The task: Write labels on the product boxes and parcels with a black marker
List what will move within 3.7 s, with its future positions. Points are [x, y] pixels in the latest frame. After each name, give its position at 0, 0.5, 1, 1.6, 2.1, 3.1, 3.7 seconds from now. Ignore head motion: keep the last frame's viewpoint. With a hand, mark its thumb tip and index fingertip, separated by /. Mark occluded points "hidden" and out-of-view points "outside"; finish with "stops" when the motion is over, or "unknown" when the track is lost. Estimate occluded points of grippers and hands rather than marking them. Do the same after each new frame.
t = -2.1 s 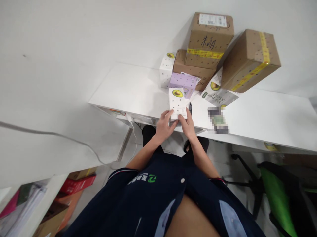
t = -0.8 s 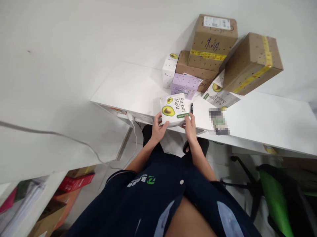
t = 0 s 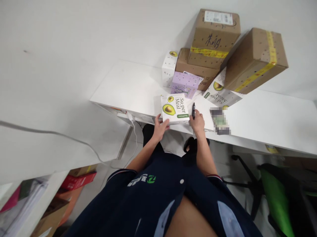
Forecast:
white avocado Super Meal box: [175, 109] [167, 101] [169, 101] [172, 102] stops
black marker: [194, 111] [196, 116] [197, 115] [210, 115] [202, 109] [190, 100] [201, 103]
left hand: [168, 119]/[161, 114] [168, 117]/[159, 104] [171, 116]/[161, 104] [179, 118]/[171, 108] [181, 119]/[176, 112] stops
right hand: [191, 116]/[194, 110] [197, 116]/[194, 112] [199, 116]/[195, 113] [205, 112]/[208, 112] [190, 104]/[192, 102] [176, 100]/[175, 103] [189, 98]/[187, 98]

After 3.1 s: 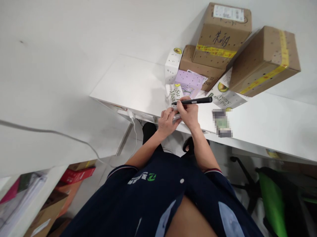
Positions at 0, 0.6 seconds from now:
black marker: [193, 101] [204, 105]
right hand: [178, 100]/[178, 103] [192, 99]/[190, 99]

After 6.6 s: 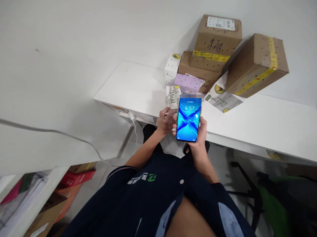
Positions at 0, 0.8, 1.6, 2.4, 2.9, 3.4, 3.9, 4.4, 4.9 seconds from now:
white avocado Super Meal box: [173, 99] [175, 101] [168, 98] [153, 66] [157, 66] stops
smartphone: [189, 118] [214, 121] [217, 123] stops
purple dotted box: [189, 84] [189, 84] [189, 84] [189, 84] [190, 83] [191, 86] [178, 99] [173, 104] [175, 103]
left hand: [176, 117]/[174, 111] [178, 118]/[174, 111] [169, 114]/[162, 102] [158, 78]/[147, 66] [179, 81]/[178, 73] [186, 96]/[187, 81] [174, 109]/[172, 93] [174, 118]/[159, 101] [177, 118]/[164, 102]
right hand: [199, 116]/[184, 114] [209, 123]/[217, 117] [201, 115]/[199, 115] [200, 116]/[198, 115] [200, 116]/[198, 116] [200, 116]/[197, 116] [200, 116]/[198, 116] [191, 115]/[197, 110] [198, 116]/[197, 111]

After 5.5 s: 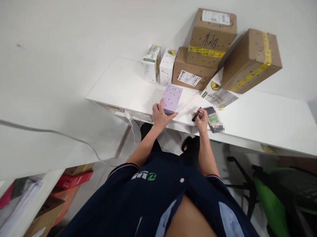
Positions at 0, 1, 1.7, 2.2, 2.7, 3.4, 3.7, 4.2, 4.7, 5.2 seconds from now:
black marker: hidden [197, 112] [188, 113] [188, 106] [190, 113] [191, 113] [200, 110] [197, 84] [194, 85] [193, 86]
left hand: [176, 114]/[162, 100] [178, 112]/[163, 99] [152, 102]/[154, 103] [161, 103]/[161, 101] [167, 104]/[164, 98] [170, 106]/[161, 94] [171, 107]/[170, 102] [170, 104]/[170, 99] stops

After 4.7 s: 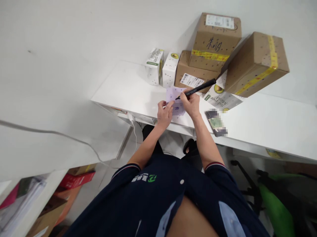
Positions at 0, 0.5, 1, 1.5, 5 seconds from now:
black marker: [197, 89] [196, 89] [211, 92] [195, 111] [192, 108]
right hand: [181, 92]/[182, 96] [181, 93]/[182, 97] [200, 88]/[197, 95] [191, 115]/[195, 119] [210, 125]/[220, 118]

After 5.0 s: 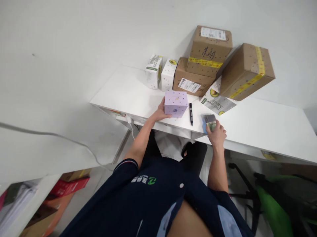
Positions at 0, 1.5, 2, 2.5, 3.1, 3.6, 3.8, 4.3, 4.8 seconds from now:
brown parcel with handwriting and yellow tape: [209, 51] [209, 51] [208, 51] [207, 60] [174, 109] stops
right hand: [207, 127]/[216, 121] [202, 122]/[201, 121] [219, 51]/[234, 41] [210, 87]/[211, 85] [183, 128]/[183, 127] [189, 118]/[191, 112] [186, 118]/[188, 112] [185, 122]/[188, 116] [183, 127]/[188, 120]

